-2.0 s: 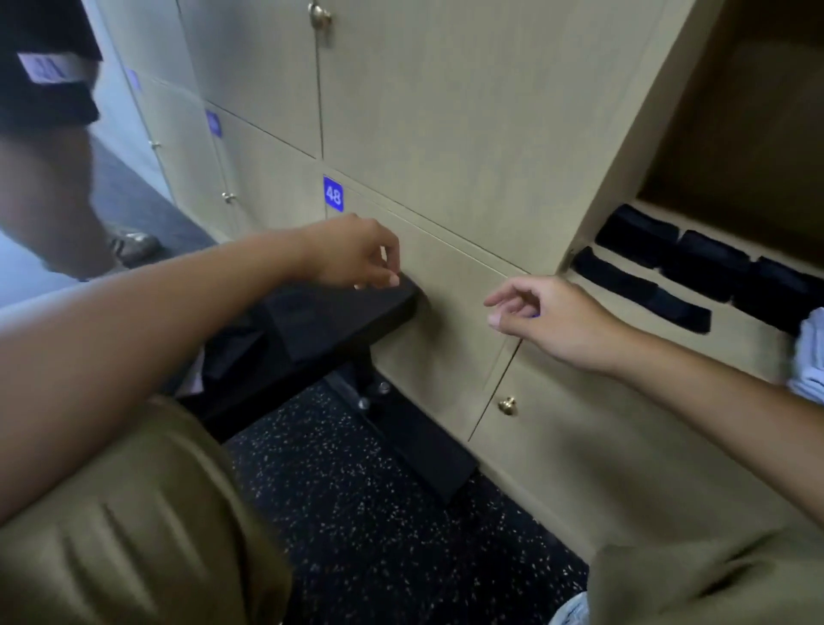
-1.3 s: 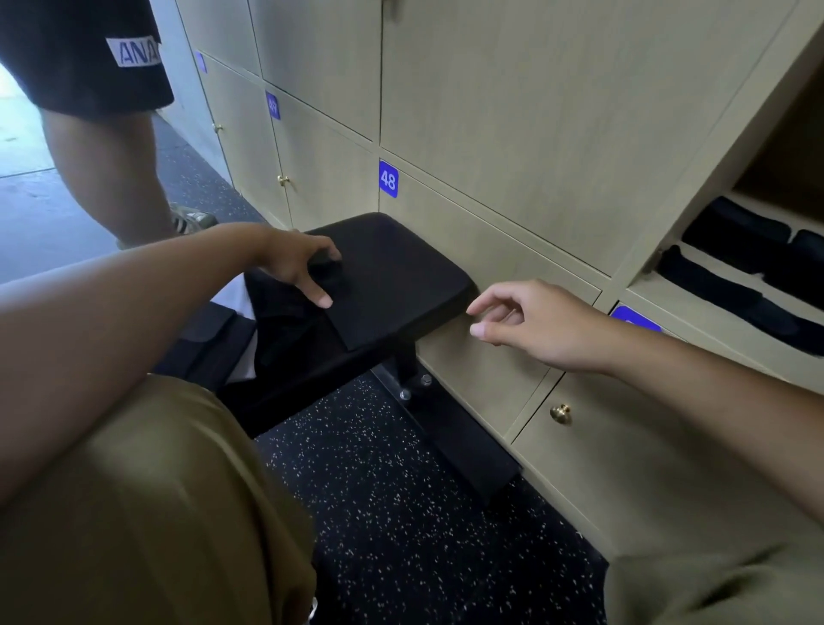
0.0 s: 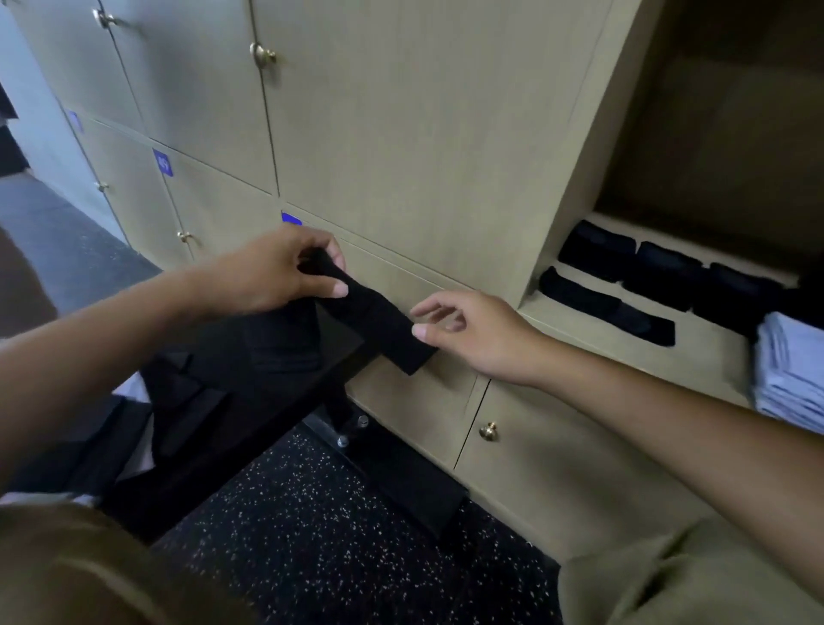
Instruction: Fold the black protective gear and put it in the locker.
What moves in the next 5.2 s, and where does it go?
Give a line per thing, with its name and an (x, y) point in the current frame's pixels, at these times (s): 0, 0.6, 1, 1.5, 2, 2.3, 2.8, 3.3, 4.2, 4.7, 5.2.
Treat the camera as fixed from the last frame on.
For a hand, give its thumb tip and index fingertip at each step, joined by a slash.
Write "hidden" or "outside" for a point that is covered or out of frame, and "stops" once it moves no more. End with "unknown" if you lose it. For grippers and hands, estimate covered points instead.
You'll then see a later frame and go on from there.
narrow black elastic strap: (371, 313) (460, 279) (466, 310) (462, 315) (477, 299) (502, 302) (550, 281) (636, 267) (580, 291) (594, 294) (610, 298)
folded black wrist brace: (282, 335) (362, 356) (333, 376) (360, 390) (382, 383) (409, 390) (432, 403) (416, 398) (405, 392) (427, 349) (468, 327)
left hand: (344, 289)/(341, 279) (429, 256)/(413, 283) (436, 276)/(432, 315) (449, 293)/(435, 308) (466, 286)/(451, 298) (507, 303)/(486, 303) (530, 333)/(524, 314) (517, 329)/(515, 320) (507, 325)/(506, 320) (469, 237)/(467, 255) (477, 221)/(472, 232)
right hand: (414, 328)/(412, 318) (492, 286)/(491, 289) (520, 272)/(513, 268) (519, 273)/(519, 237) (510, 273)/(516, 263) (509, 269)/(504, 271) (518, 285)/(531, 283) (613, 285)/(628, 252) (573, 308)/(580, 280) (510, 287)/(508, 282) (472, 323)/(472, 313)

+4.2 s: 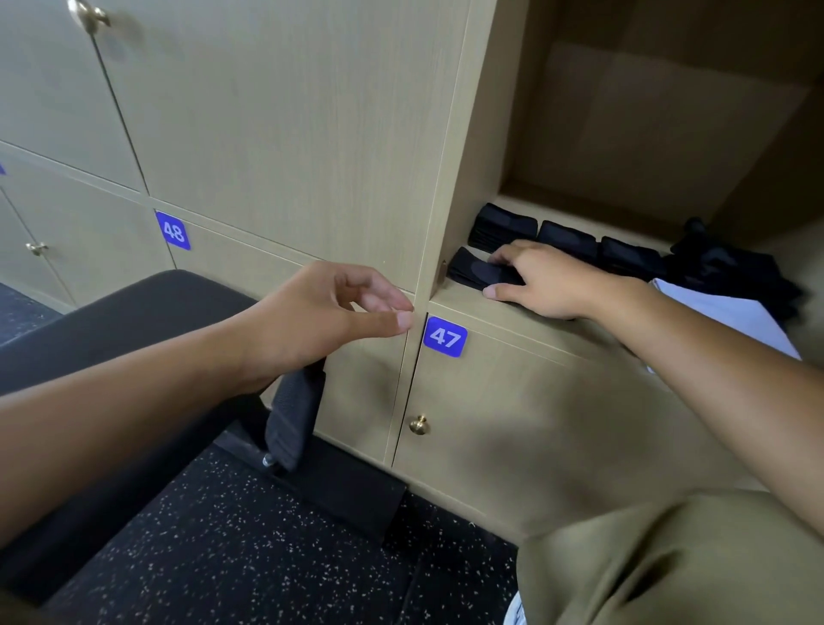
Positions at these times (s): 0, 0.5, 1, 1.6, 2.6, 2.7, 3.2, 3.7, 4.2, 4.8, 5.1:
narrow black elastic strap: (489, 273) (499, 277) (511, 281) stops
folded black wrist brace: (295, 412) (326, 357) (363, 331) (397, 291) (443, 289) (468, 267) (542, 207) (512, 201) (510, 209) (502, 215) (502, 219)
left hand: (413, 319)/(413, 313) (362, 225)/(366, 245) (366, 206)/(364, 219) (378, 258)/(388, 300) (420, 280)/(399, 286) (426, 285)/(406, 286) (436, 296)/(422, 295) (415, 304)/(402, 303) (411, 307)/(399, 304) (395, 310)/(382, 307) (370, 316)/(357, 315)
right hand: (485, 291)/(491, 262) (412, 277)/(412, 272) (374, 320)/(374, 309) (434, 277)/(422, 263) (480, 280)/(461, 279) (512, 262)/(491, 257) (564, 215)/(555, 184) (532, 202)/(523, 184) (532, 210)/(524, 193) (524, 207)/(523, 206) (514, 221)/(502, 231)

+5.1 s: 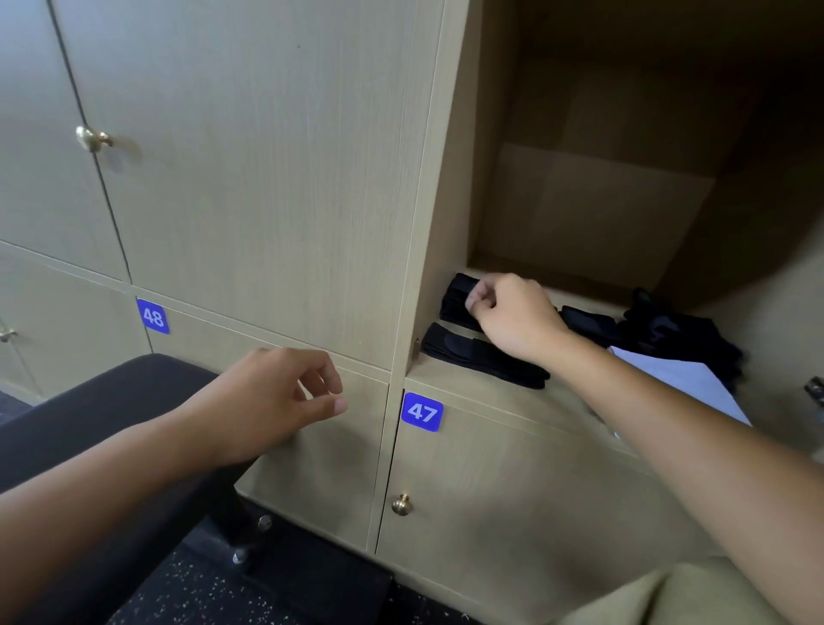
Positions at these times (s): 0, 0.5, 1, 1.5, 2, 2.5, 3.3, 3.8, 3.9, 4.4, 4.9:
folded black wrist brace: hidden outside outside outside outside outside (47, 493) (173, 414) (187, 407) (311, 354) (394, 357)
folded black wrist brace: hidden hidden outside outside outside outside outside outside outside (207, 425) (304, 446)
long black perforated strap: hidden hidden hidden hidden hidden hidden outside (119, 480) (128, 482) (273, 461) (377, 484)
left hand: (347, 400)/(334, 399) (242, 416)/(236, 411) outside/(14, 469) outside outside outside outside outside (14, 438)/outside (223, 355)/(250, 367) (355, 391)/(371, 380)
right hand: (478, 300)/(468, 310) (370, 363)/(375, 372) (201, 440)/(197, 412) (121, 503)/(124, 478) outside outside (41, 436)/(84, 412) (177, 366)/(192, 358) (193, 356)/(201, 351) (317, 317)/(315, 323) (397, 324)/(397, 324)

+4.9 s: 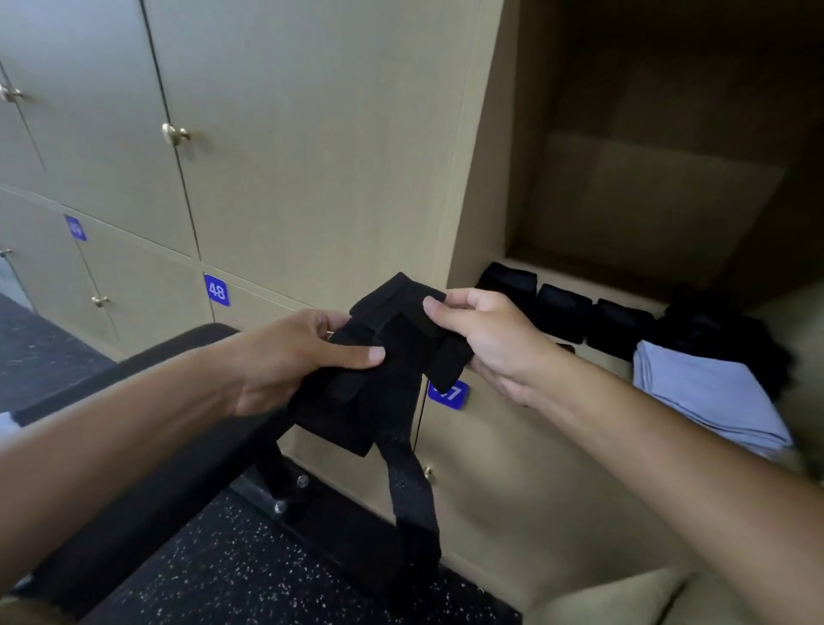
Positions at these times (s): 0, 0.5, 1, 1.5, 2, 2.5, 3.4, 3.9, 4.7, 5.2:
folded black wrist brace: (418, 332) (494, 321) (589, 287) (563, 296) (556, 299) (565, 295) stops
folded black wrist brace: (335, 402) (361, 389) (402, 394) (421, 403) (414, 398) (418, 383) (442, 376) (439, 379) (487, 342) (527, 337)
long black perforated strap: (397, 445) (418, 401) (461, 395) (474, 415) (470, 414) (472, 400) (478, 446) (450, 450) (432, 423) (435, 405)
left hand: (381, 360)/(397, 352) (410, 358)/(412, 354) (456, 361)/(449, 352) (469, 374)/(465, 362) (465, 366)/(463, 355) (463, 351)/(461, 337) (456, 324)/(468, 336) (462, 328)/(465, 342) (441, 320)/(442, 339) (454, 329)/(454, 338)
right hand: (424, 303)/(425, 304) (509, 294)/(520, 281) (610, 278)/(593, 260) (579, 295)/(578, 279) (576, 288)/(579, 280) (498, 321)/(496, 343) (493, 331)/(488, 326) (462, 336)/(466, 336) (518, 311)/(546, 305) (540, 333)/(511, 317)

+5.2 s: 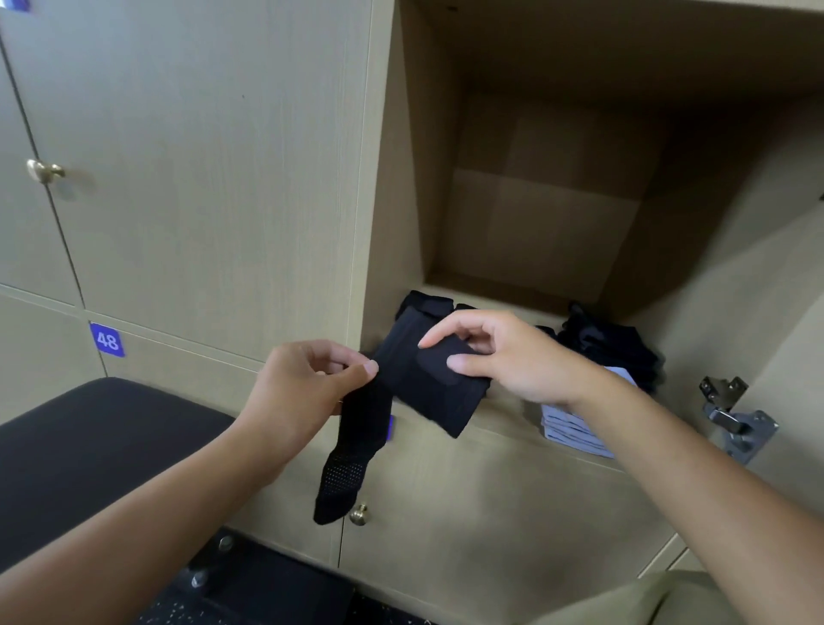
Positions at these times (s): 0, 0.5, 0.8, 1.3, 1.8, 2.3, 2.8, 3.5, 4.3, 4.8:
folded black wrist brace: (433, 371) (531, 306) (538, 307) (533, 317) (528, 323) (520, 338) stops
long black perforated strap: (357, 445) (379, 446) (394, 451) (394, 450) (392, 449) (383, 437) (380, 427) (409, 416) (402, 366) (425, 358)
left hand: (371, 366)/(371, 374) (400, 393)/(398, 384) (420, 400)/(418, 389) (422, 406)/(421, 394) (421, 404)/(419, 393) (406, 391)/(404, 376) (389, 385)/(379, 326) (399, 414)/(387, 435) (348, 396)/(359, 365) (393, 402)/(410, 378)
right hand: (452, 361)/(424, 348) (539, 303)/(535, 283) (545, 307)/(545, 290) (550, 314)/(544, 301) (551, 321)/(548, 314) (515, 317)/(516, 315) (397, 342)/(382, 356) (446, 314)/(465, 289) (429, 316)/(421, 302) (438, 306)/(430, 298)

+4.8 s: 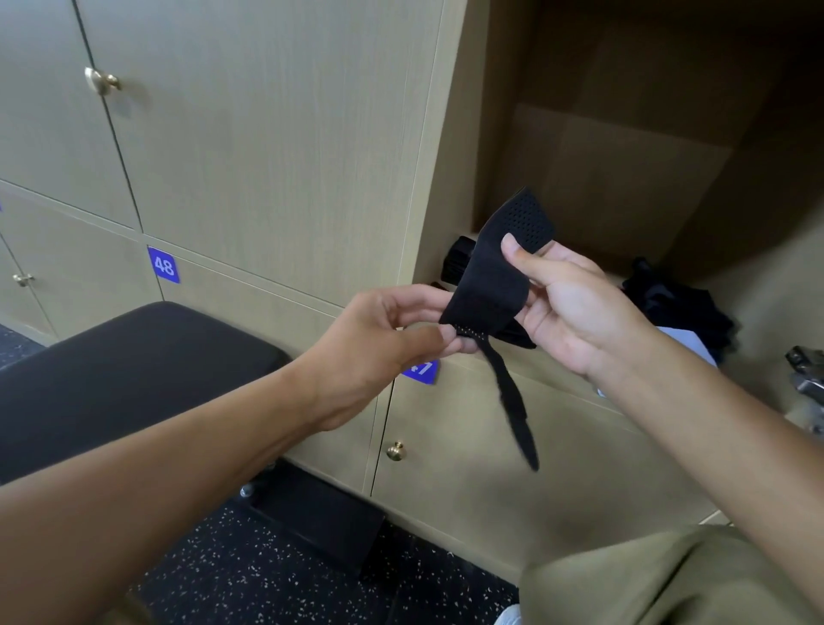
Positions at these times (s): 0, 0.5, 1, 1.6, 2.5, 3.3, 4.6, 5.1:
long black perforated strap: (487, 296) (458, 297) (426, 306) (362, 376) (383, 365) (402, 360) (467, 319) (479, 302)
left hand: (451, 339)/(470, 316) (434, 318)/(421, 295) (396, 321)/(388, 321) (380, 350)/(373, 336) (387, 322)/(361, 332) (361, 313)/(359, 311) (397, 331)/(387, 318) (411, 366)/(405, 359)
right hand: (506, 241)/(495, 235) (504, 255)/(508, 239) (489, 276)/(504, 237) (382, 378)/(389, 369) (395, 367)/(403, 366) (413, 341)/(414, 333) (471, 354)/(494, 333) (476, 317)/(494, 299)

